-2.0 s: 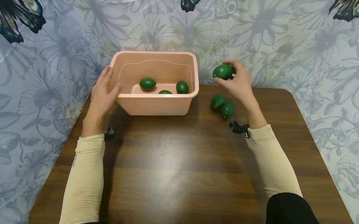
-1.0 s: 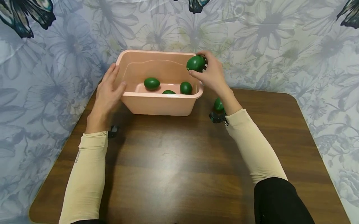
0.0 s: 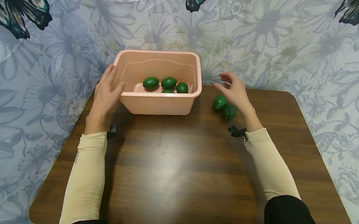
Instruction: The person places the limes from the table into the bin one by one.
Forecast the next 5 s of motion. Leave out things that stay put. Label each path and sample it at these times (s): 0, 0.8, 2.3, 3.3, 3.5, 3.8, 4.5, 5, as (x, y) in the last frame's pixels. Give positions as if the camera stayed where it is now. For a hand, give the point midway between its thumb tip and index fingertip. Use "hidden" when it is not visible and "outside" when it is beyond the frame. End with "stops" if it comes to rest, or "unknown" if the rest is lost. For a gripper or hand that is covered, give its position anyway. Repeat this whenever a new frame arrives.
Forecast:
green lime: (229, 112) (229, 111) (235, 100) (220, 71) (213, 65) (201, 63) (174, 85) (174, 85)
right hand: (212, 79) (221, 103) (230, 98) (214, 70) (206, 64) (196, 62) (197, 66) (210, 90)

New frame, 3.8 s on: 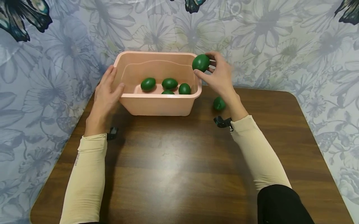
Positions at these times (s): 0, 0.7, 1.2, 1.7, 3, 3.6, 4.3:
green lime: (201, 63) (175, 86) stops
green lime: (219, 104) (219, 104) (219, 104) (221, 102) (222, 102) (222, 101) (207, 68)
right hand: (195, 63) (197, 66) (210, 90) (213, 101) (216, 102) (217, 99) (202, 67)

